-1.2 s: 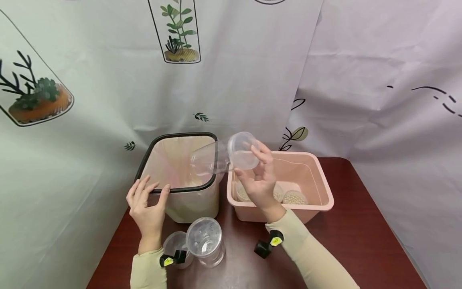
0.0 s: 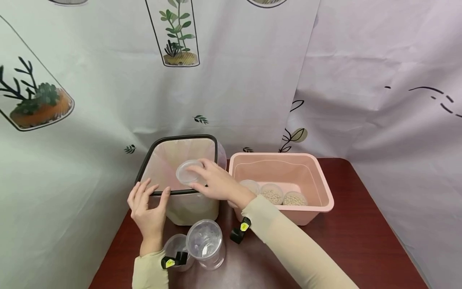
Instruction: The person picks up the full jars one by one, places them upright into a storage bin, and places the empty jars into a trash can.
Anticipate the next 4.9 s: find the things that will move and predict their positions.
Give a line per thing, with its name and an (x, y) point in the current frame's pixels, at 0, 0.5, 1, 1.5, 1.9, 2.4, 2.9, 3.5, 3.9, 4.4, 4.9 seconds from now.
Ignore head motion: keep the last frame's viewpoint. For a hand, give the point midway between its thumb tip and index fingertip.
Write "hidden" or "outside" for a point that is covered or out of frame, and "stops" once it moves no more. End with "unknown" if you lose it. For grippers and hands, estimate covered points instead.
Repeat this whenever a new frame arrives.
slim empty clear plastic jar: (191, 177) (197, 184) stops
large empty clear plastic jar: (207, 245) (207, 245) (207, 245) (207, 245) (207, 245) (207, 245) (206, 243) (206, 242) (205, 242) (208, 241) (210, 232)
right hand: (183, 179) (188, 179) (190, 194) (192, 217) (195, 231) (199, 243) (201, 250) (201, 253) (200, 255) (202, 251) (208, 241)

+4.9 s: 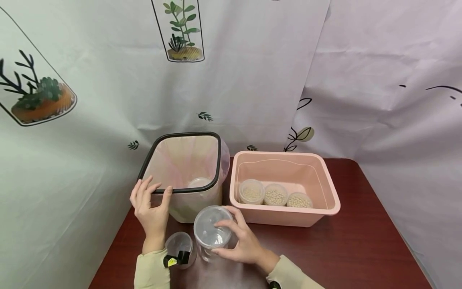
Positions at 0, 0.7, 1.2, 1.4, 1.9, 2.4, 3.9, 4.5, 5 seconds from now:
large empty clear plastic jar: (212, 234) (214, 221) (215, 203) (215, 195) (217, 169) (204, 162) (195, 154) (189, 168) (201, 176)
right hand: (210, 242) (219, 229) (229, 214) (228, 205) (225, 183) (202, 172) (190, 164) (194, 166) (195, 163)

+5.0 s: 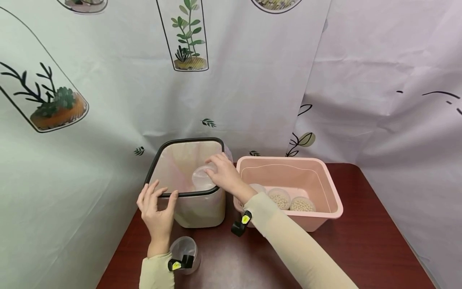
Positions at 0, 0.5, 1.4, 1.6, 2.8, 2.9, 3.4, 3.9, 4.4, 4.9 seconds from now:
left hand: (166, 192) (166, 192) (154, 195) (147, 197) (128, 211) stops
right hand: (200, 167) (201, 167) (191, 197) (189, 208) (178, 260) stops

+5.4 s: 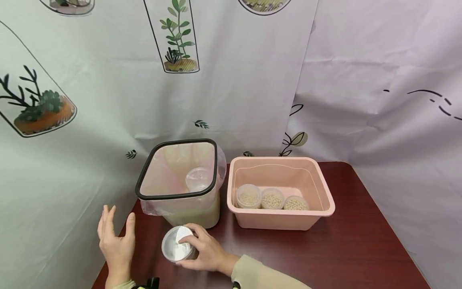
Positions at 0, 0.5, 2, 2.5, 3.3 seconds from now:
short empty clear plastic jar: (179, 246) (180, 236) (191, 196) (193, 171) (184, 185)
left hand: (116, 214) (117, 206) (143, 194) stops
right hand: (174, 258) (175, 248) (189, 205) (191, 180) (189, 184)

